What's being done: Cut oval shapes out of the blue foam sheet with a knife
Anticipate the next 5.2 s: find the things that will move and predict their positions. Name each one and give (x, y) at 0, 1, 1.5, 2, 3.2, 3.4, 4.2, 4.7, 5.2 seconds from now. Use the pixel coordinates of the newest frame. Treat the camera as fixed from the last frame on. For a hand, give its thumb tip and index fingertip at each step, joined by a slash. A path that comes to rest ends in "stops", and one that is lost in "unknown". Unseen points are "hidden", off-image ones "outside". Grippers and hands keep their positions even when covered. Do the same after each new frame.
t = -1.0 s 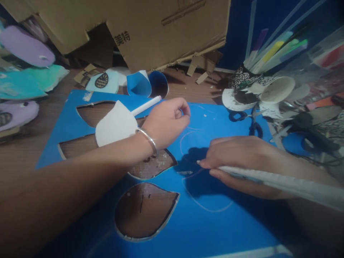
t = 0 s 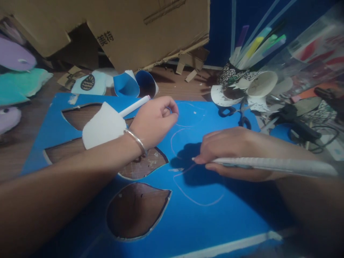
white utility knife: (266, 164) (273, 163) (273, 159) (274, 151) (244, 148) (242, 146) (246, 146) stops
right hand: (212, 168)/(199, 169) (218, 168)/(207, 169) (222, 166)/(212, 169) (221, 170)/(211, 165) (223, 154)/(224, 152) (219, 150)/(222, 150) (220, 150)/(228, 155) (216, 151)/(222, 153) (211, 147)/(227, 155)

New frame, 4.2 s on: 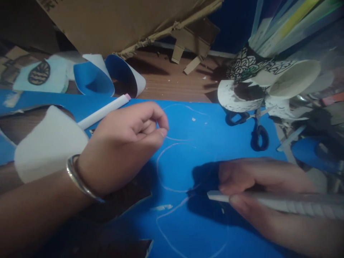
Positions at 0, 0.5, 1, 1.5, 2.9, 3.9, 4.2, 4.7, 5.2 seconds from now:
white utility knife: (279, 203) (279, 202) (279, 198) (282, 196) (297, 187) (296, 179) (296, 178) (297, 174) (300, 170)
right hand: (229, 194)/(244, 211) (222, 194)/(233, 204) (214, 187)/(240, 205) (214, 187)/(249, 204) (218, 184)/(243, 196) (221, 184)/(246, 192) (222, 182)/(243, 189) (228, 179)/(244, 186) (229, 176)/(243, 183)

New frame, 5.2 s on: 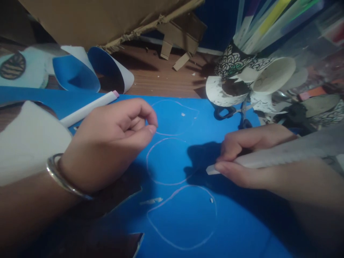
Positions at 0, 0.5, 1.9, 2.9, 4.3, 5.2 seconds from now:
white utility knife: (275, 156) (286, 149) (284, 131) (284, 125) (282, 113) (272, 106)
right hand: (216, 167)/(228, 172) (217, 168)/(229, 171) (217, 163)/(229, 160) (218, 157)/(232, 157) (223, 148)/(231, 144) (220, 127)/(225, 136)

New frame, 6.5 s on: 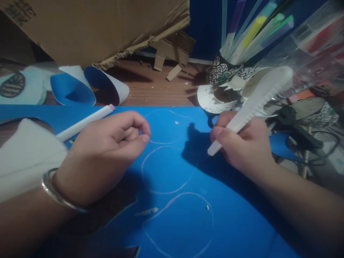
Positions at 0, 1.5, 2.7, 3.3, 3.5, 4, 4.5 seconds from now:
white utility knife: (248, 111) (228, 105) (282, 106) (282, 124) (280, 124) (282, 124) (263, 107)
left hand: (145, 135)/(142, 139) (147, 134)/(145, 140) (153, 152)/(155, 146) (152, 148)/(153, 147) (152, 147)/(154, 146) (153, 147)/(154, 147) (154, 148)/(154, 149)
right hand: (213, 131)/(218, 140) (206, 123)/(209, 132) (214, 125)/(234, 139) (212, 136)/(233, 148) (209, 132)/(238, 150) (210, 134)/(234, 152) (207, 126)/(234, 143)

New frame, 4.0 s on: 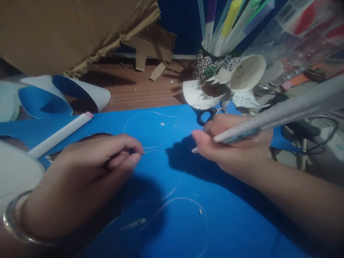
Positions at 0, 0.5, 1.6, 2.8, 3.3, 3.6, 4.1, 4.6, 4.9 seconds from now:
white utility knife: (264, 120) (244, 102) (254, 106) (252, 104) (251, 104) (248, 106) (247, 107) (246, 104) (244, 104)
left hand: (135, 155)/(139, 155) (136, 156)/(138, 157) (130, 175)/(108, 178) (119, 184)/(101, 176) (119, 184)/(117, 167) (118, 184)/(121, 162) (115, 178)/(113, 171) (148, 200)/(144, 148) (152, 198)/(152, 152)
right hand: (193, 136)/(219, 154) (190, 127)/(219, 143) (204, 114)/(223, 128) (205, 111)/(221, 129) (205, 110)/(220, 127) (204, 112)/(221, 128) (207, 111)/(221, 127) (205, 112)/(220, 127) (204, 111)/(218, 127)

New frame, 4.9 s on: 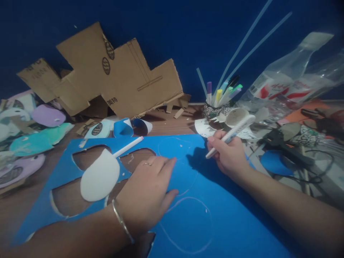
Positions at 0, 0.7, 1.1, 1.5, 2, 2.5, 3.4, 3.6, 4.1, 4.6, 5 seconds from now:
white utility knife: (230, 135) (229, 134) (231, 135) (229, 135) (239, 149) (196, 168) (208, 175) stops
blue foam oval piece: (180, 177) (189, 184) (192, 187) (189, 184) (188, 183) (198, 182) (161, 187) (165, 186) (168, 186) (165, 201) (165, 202)
left hand: (177, 188)/(178, 159) (181, 184)/(184, 165) (173, 183)/(184, 186) (178, 185)/(188, 181) (170, 179)/(181, 177) (160, 176)/(180, 180) (143, 187)/(154, 182) (144, 190)/(154, 183) (146, 192)/(155, 187) (151, 197)/(162, 191) (147, 197)/(161, 191)
right hand: (208, 138)/(218, 147) (208, 136)/(217, 145) (209, 136)/(218, 145) (208, 137)/(217, 146) (208, 141)/(208, 140) (199, 153)/(189, 146) (185, 190)/(176, 179) (191, 184)/(177, 175) (196, 183)/(179, 175) (180, 212)/(173, 190) (183, 211)/(173, 191)

